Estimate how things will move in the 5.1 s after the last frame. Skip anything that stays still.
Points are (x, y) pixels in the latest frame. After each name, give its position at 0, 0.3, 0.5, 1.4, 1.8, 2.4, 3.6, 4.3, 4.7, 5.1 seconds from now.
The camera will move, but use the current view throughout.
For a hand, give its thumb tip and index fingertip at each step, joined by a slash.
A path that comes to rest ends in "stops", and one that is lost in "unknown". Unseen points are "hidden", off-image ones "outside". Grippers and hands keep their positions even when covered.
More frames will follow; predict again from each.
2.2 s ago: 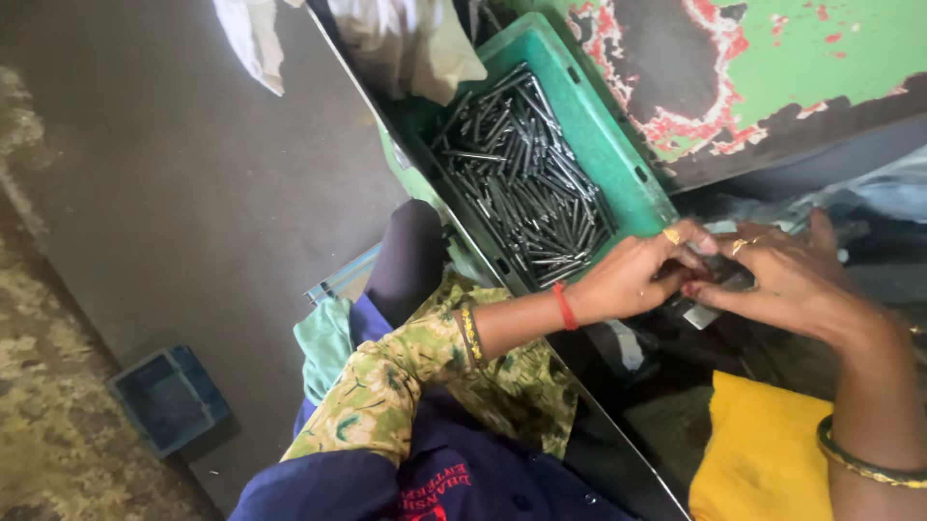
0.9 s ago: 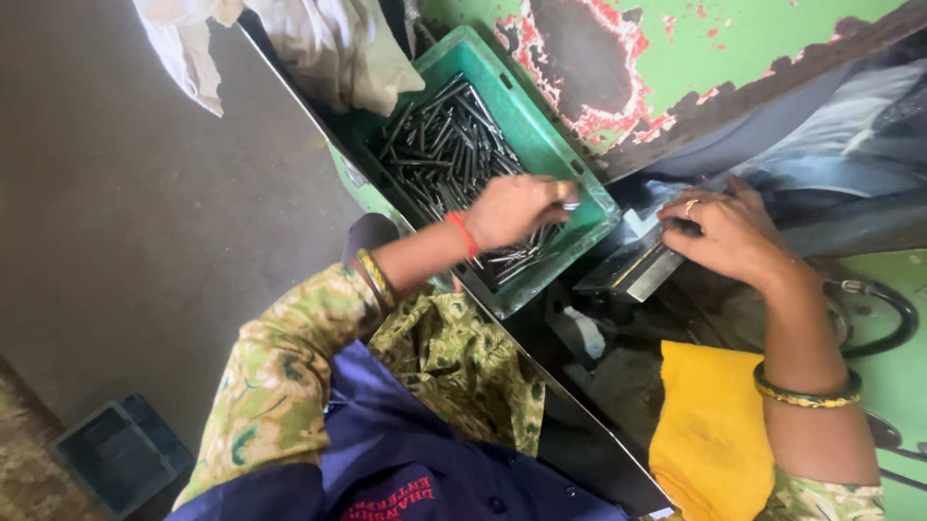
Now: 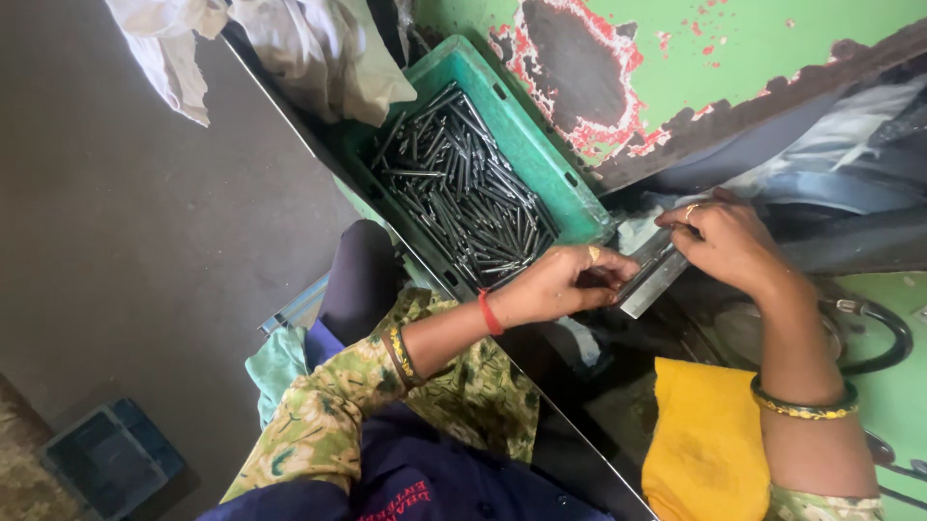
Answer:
left hand: (611, 296)/(631, 271) (624, 292)/(630, 241) (628, 287)/(638, 224) (489, 235)/(489, 233) (495, 226)/(490, 224) (619, 286)/(630, 261) (515, 263)/(514, 257) (518, 239)/(522, 236) (527, 231)/(528, 227) (607, 283)/(610, 274)
right hand: (676, 233)/(662, 221) (671, 244)/(661, 221) (649, 286)/(639, 243) (669, 250)/(669, 232) (675, 240)/(671, 226) (677, 228)/(668, 221) (657, 263)/(661, 239) (675, 249)/(679, 226) (680, 237)/(677, 219) (674, 229)/(670, 217)

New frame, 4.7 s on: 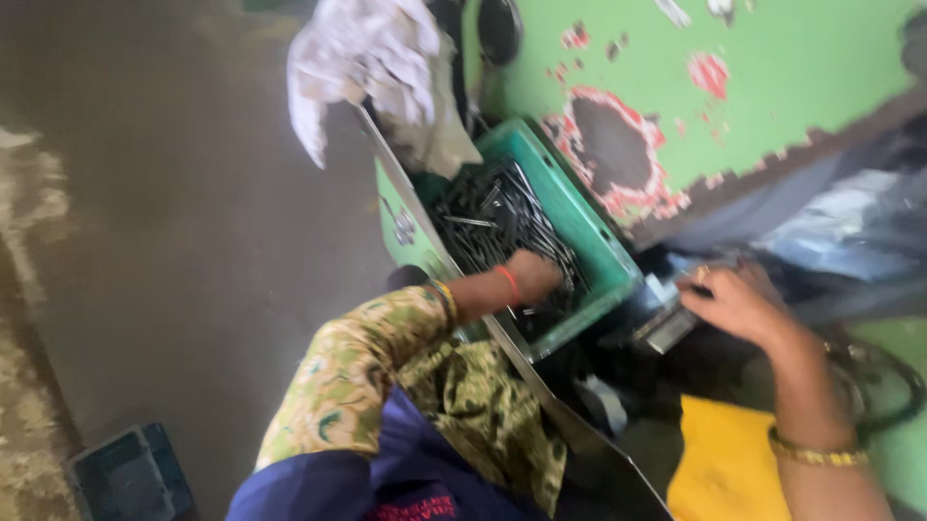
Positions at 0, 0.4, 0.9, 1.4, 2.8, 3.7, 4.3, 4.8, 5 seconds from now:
steel rod: hidden (638, 312) (660, 308) hidden hidden hidden hidden hidden hidden
steel rod: hidden hidden hidden hidden hidden hidden hidden (595, 303) (629, 318)
left hand: (544, 288)/(545, 284) (616, 329)/(619, 324) (630, 331)/(646, 309) (588, 264)/(599, 252) (648, 278)/(653, 280) (610, 275)/(612, 261) (534, 307)/(535, 304) (609, 289)/(610, 274) (649, 308)/(647, 298)
right hand: (683, 298)/(680, 283) (677, 291)/(674, 281) (687, 278)/(675, 270) (658, 319)/(657, 295) (678, 288)/(669, 280) (655, 318)/(656, 279) (663, 310)/(664, 280) (668, 294)/(665, 277) (672, 290)/(667, 274)

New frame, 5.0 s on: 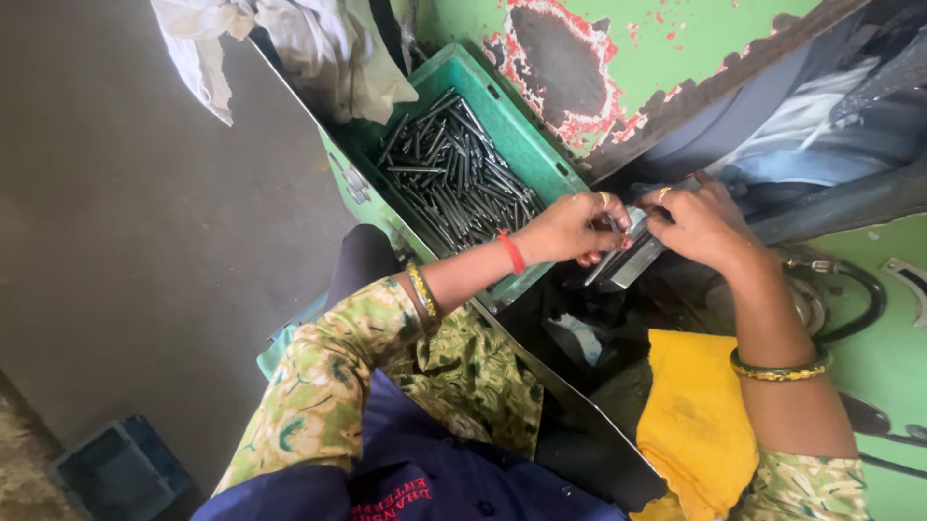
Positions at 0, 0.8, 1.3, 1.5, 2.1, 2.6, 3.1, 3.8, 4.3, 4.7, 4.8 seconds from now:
steel rod: hidden hidden hidden hidden (540, 225) (622, 255) (628, 251) hidden hidden hidden hidden
left hand: (627, 245)/(624, 234) (636, 219)/(622, 217) (552, 227)/(553, 217) (503, 251)/(504, 250) (528, 226)/(530, 220) (596, 267)/(605, 247) (601, 277)/(617, 260) (499, 254)/(500, 252) (510, 263)/(508, 249) (585, 264)/(588, 252) (591, 269)/(594, 257)
right hand: (651, 222)/(645, 205) (623, 269)/(627, 241) (628, 265)/(635, 213) (632, 257)/(637, 218) (641, 239)/(637, 200) (649, 228)/(637, 202) (654, 216)/(640, 195) (629, 261)/(627, 224) (635, 249)/(633, 209) (638, 236)/(630, 205) (639, 234)/(630, 204)

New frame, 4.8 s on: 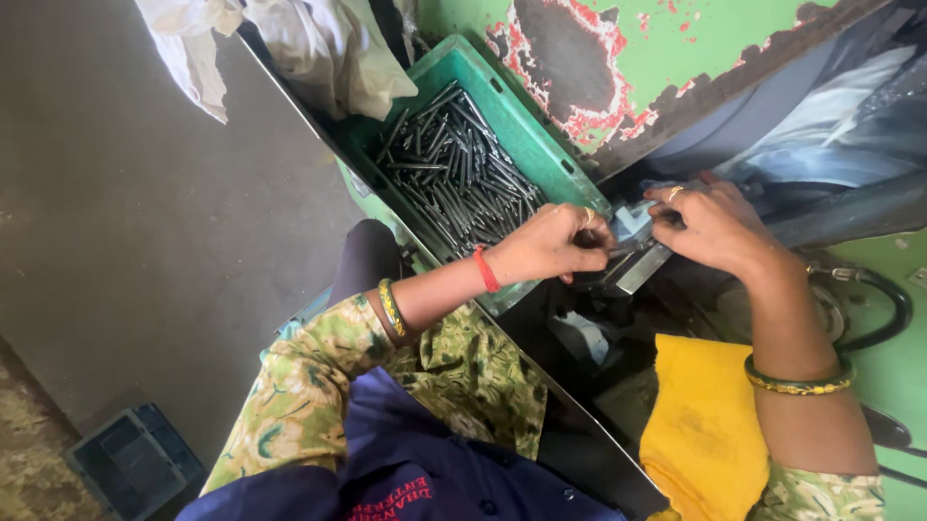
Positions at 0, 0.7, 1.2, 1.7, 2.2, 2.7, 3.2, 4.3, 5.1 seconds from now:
steel rod: (617, 252) (638, 250) hidden hidden hidden hidden hidden hidden hidden
steel rod: hidden hidden hidden hidden hidden (603, 226) (643, 252) hidden hidden
left hand: (607, 261)/(610, 250) (613, 273)/(627, 245) (560, 204)/(569, 191) (530, 246)/(537, 244) (503, 247)/(503, 246) (585, 231)/(590, 222) (608, 273)/(634, 236) (528, 250)/(534, 247) (587, 234)/(591, 221)
right hand: (657, 225)/(648, 194) (660, 217)/(649, 190) (644, 260)/(638, 218) (652, 251)/(647, 210) (661, 234)/(656, 202) (668, 224)/(657, 200) (674, 210)/(660, 194) (654, 249)/(661, 220) (660, 235)/(653, 203)

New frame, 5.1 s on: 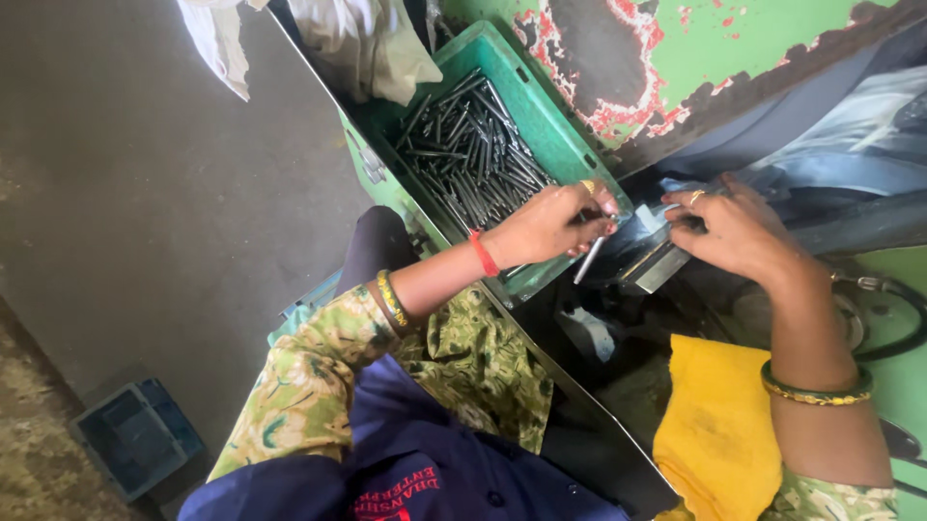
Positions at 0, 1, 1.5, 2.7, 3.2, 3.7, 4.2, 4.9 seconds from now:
steel rod: (591, 256) (650, 253) hidden hidden hidden hidden hidden hidden
steel rod: hidden hidden hidden (560, 211) (652, 250) hidden hidden hidden
left hand: (604, 228)/(609, 215) (655, 238)/(658, 212) (545, 225)/(550, 214) (557, 207)/(570, 197) (622, 280)/(634, 251) (641, 248)/(644, 207) (526, 238)/(533, 235) (538, 250)/(552, 245)
right hand: (676, 233)/(669, 201) (680, 212)/(666, 193) (649, 266)/(649, 229) (671, 228)/(665, 213) (680, 215)/(666, 205) (635, 292)/(650, 260) (656, 260)/(657, 218) (662, 250)/(663, 212)

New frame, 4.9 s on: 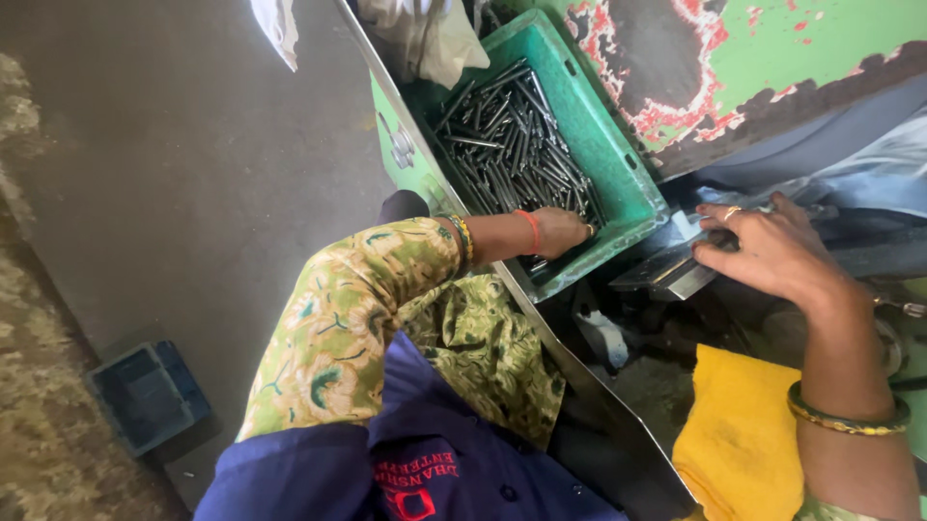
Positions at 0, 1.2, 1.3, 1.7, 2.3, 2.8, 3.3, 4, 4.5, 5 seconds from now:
steel rod: hidden (672, 239) (676, 249) (702, 254) hidden hidden hidden hidden hidden hidden
left hand: (564, 242)/(579, 238) (652, 242)/(661, 230) (658, 256)/(665, 244) (675, 283)/(679, 252) (616, 223)/(623, 199) (555, 247)/(567, 240) (558, 238)/(566, 233) (697, 246)/(704, 237) (711, 230)/(697, 199) (538, 244)/(541, 239)
right hand: (699, 253)/(704, 215) (719, 231)/(708, 208) (722, 225)/(711, 208) (727, 218)/(717, 198) (689, 260)/(702, 222) (700, 255)/(707, 216) (708, 247)/(712, 212) (725, 224)/(718, 205) (685, 268)/(688, 232) (691, 261)/(695, 225)

